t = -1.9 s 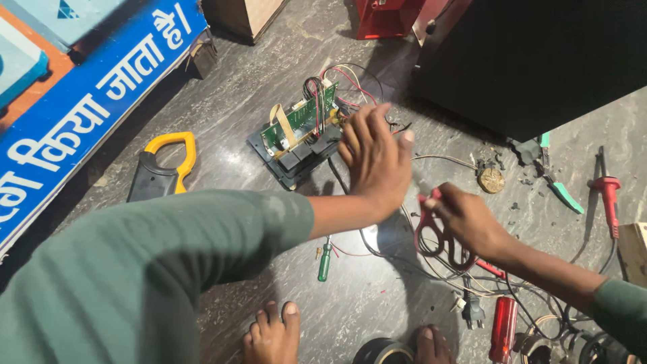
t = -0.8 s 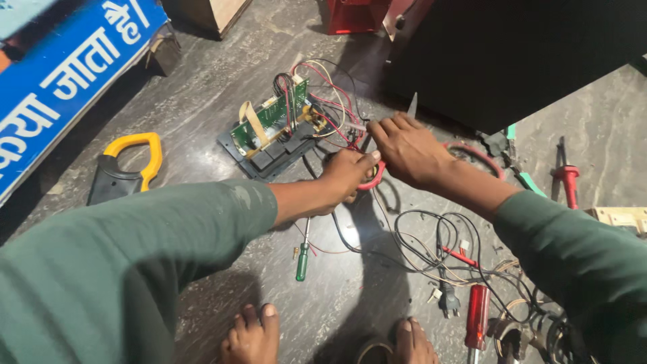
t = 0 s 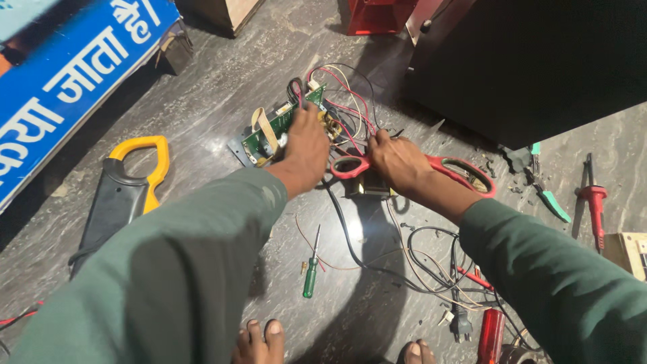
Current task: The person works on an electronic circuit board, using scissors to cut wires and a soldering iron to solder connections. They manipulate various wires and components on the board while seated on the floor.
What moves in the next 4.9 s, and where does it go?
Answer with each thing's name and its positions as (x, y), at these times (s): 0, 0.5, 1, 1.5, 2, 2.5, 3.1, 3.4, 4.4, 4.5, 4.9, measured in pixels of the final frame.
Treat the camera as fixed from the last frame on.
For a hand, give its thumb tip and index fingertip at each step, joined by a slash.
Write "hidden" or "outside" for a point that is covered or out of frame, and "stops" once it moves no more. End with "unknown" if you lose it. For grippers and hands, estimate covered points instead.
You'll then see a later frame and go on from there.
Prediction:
red-handled scissors: (425, 166) (420, 166) (421, 167) (419, 166) (363, 148) (358, 156) (420, 161) (422, 154) (416, 138) (416, 135) (422, 150)
left hand: (315, 146)/(309, 130) (334, 148)/(311, 130) (332, 143)/(315, 125) (332, 143)/(315, 127) (326, 136)/(315, 124) (319, 134)/(311, 125) (331, 144)/(312, 123) stops
right hand: (380, 159)/(379, 149) (383, 162)/(377, 147) (381, 159)/(377, 147) (375, 160)/(375, 149) (364, 164)/(371, 158) (368, 157)/(369, 148) (377, 152)/(375, 140) (375, 149)/(377, 142) (368, 148)/(375, 132) (369, 148)/(376, 132) (365, 152)/(371, 138)

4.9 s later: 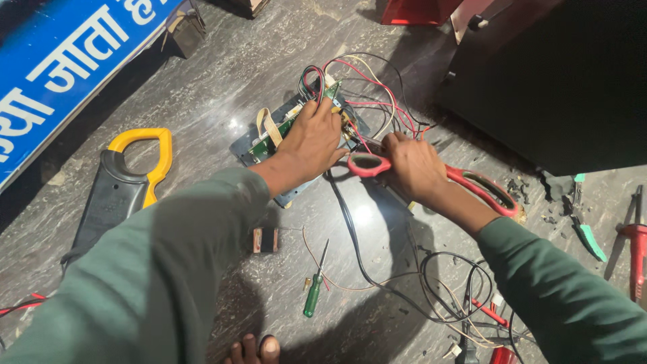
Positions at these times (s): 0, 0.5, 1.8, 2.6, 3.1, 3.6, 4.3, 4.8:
red-handled scissors: (447, 173) (402, 133) (443, 162) (408, 146) (418, 175) (414, 174) (413, 180) (414, 181)
green circuit board on black panel: (287, 136) (287, 136) (289, 136) (297, 124) (297, 123) (297, 124) (300, 117) (302, 116)
left hand: (347, 155)/(324, 129) (348, 153)/(325, 126) (347, 155)/(324, 126) (349, 154)/(334, 127) (354, 151)/(335, 125) (354, 150)/(336, 124) (356, 145)/(338, 117) (356, 146)/(340, 114)
right hand: (381, 168)/(390, 152) (385, 150)/(388, 158) (388, 159)/(394, 148) (382, 154)/(395, 167) (393, 151)/(390, 161) stops

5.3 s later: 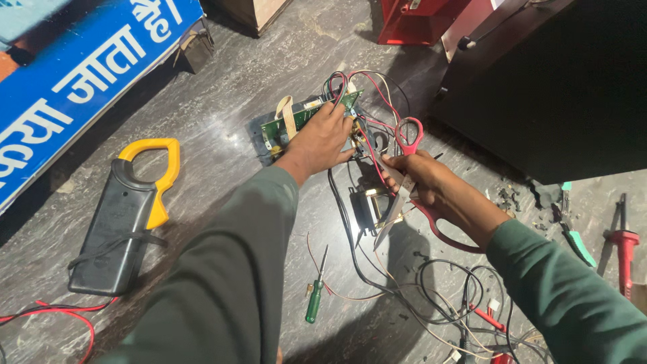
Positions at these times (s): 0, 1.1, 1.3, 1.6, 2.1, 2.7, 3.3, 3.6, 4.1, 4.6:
red-handled scissors: (408, 185) (405, 167) (393, 146) (449, 164) (443, 178) (444, 173) (455, 138) (453, 137) (451, 142) (430, 82)
left hand: (354, 153)/(339, 122) (353, 153)/(337, 125) (349, 154)/(335, 124) (348, 158)/(336, 125) (350, 153)/(336, 124) (349, 155)/(338, 124) (342, 135)/(338, 119) (347, 151)/(337, 122) (347, 151)/(337, 120) (344, 156)/(345, 134)
right hand: (384, 157)/(385, 163) (381, 154)/(383, 163) (386, 158)/(391, 158) (387, 166)/(390, 147) (380, 172)/(385, 155) (382, 171)/(384, 153) (388, 145)/(381, 135) (392, 148)/(380, 133) (390, 149)/(380, 137) (377, 130)/(374, 125)

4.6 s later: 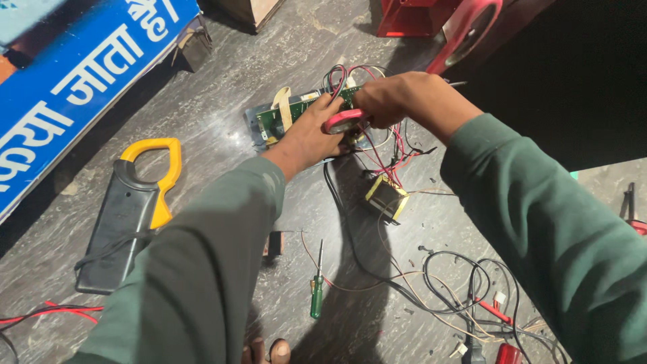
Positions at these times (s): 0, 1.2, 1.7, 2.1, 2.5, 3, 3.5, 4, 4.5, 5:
red-handled scissors: (430, 71) (466, 155) (449, 168) (487, 270) (435, 273) stops
green circuit board on black panel: (301, 119) (303, 115) (303, 116) (304, 125) (304, 129) stops
left hand: (344, 149)/(344, 127) (346, 148)/(337, 114) (346, 145)/(339, 113) (352, 152)/(337, 126) (345, 156)/(342, 131) (348, 155)/(340, 136) stops
right hand: (377, 122)/(374, 117) (400, 165)/(390, 153) (417, 178)/(415, 170) (447, 249)/(446, 239) (423, 237)/(430, 218) (361, 200)/(379, 161) (361, 180)/(358, 148) (362, 181)/(361, 152) (361, 179)/(363, 156) (360, 159)/(364, 137)

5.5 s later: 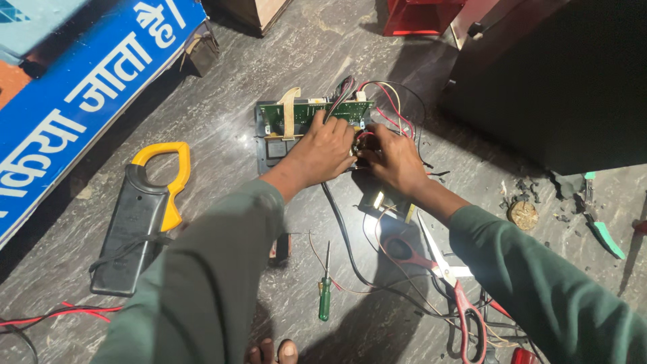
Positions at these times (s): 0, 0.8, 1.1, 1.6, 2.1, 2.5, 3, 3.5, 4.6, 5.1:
green circuit board on black panel: (309, 133) (311, 133) (310, 132) (309, 133) (310, 132) (309, 132) (308, 134) (310, 138) (297, 128) (297, 133)
thin black wire: (422, 105) (422, 105) (422, 105) (422, 105) (422, 105) (421, 103) (421, 100) (419, 93) (418, 86) (410, 92)
left hand: (355, 161)/(344, 136) (349, 157)/(343, 138) (352, 165)/(345, 130) (352, 157)/(343, 136) (352, 156)/(344, 135) (351, 155)/(345, 134) (358, 151)/(347, 133) (361, 152)/(353, 139) (339, 149)/(339, 125) (410, 172)/(398, 162)
right hand: (364, 154)/(369, 127) (365, 158)/(363, 122) (362, 166)/(361, 133) (367, 159)/(359, 132) (365, 157)/(359, 135) (358, 158)/(357, 138) (389, 154)/(385, 126) (435, 113)/(434, 117) (418, 143)/(417, 132) (406, 151)/(408, 145)

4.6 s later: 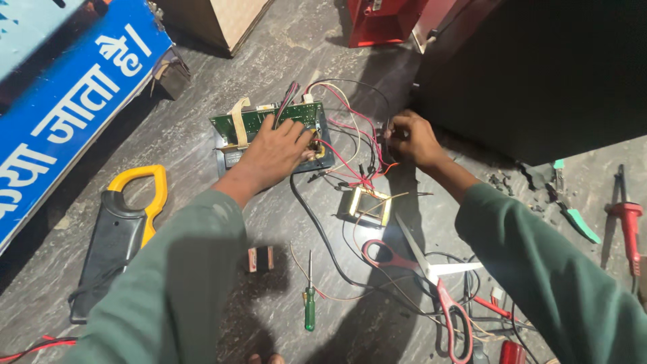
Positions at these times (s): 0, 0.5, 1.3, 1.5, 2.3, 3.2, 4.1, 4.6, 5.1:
thin black wire: (374, 89) (366, 95) (406, 111) (409, 110) (451, 151) (402, 120) (406, 135) (410, 141) (411, 142)
thin red wire: (354, 111) (354, 114) (361, 111) (375, 102) (390, 124) (382, 128) (384, 129) stops
left hand: (310, 156)/(309, 133) (379, 173)/(367, 163) (372, 130)/(362, 128) (379, 130)/(372, 130) (472, 161)/(465, 170) (475, 193)/(481, 186) (492, 192)/(484, 198) (487, 185)/(481, 195) (492, 191)/(488, 199)
right hand: (389, 144)/(387, 134) (377, 152)/(379, 147) (465, 163)/(460, 162) (472, 163)/(465, 163) (491, 183)/(481, 175) (506, 205)/(499, 196) (515, 210)/(521, 184) (510, 203)/(507, 200) (513, 206)/(510, 205)

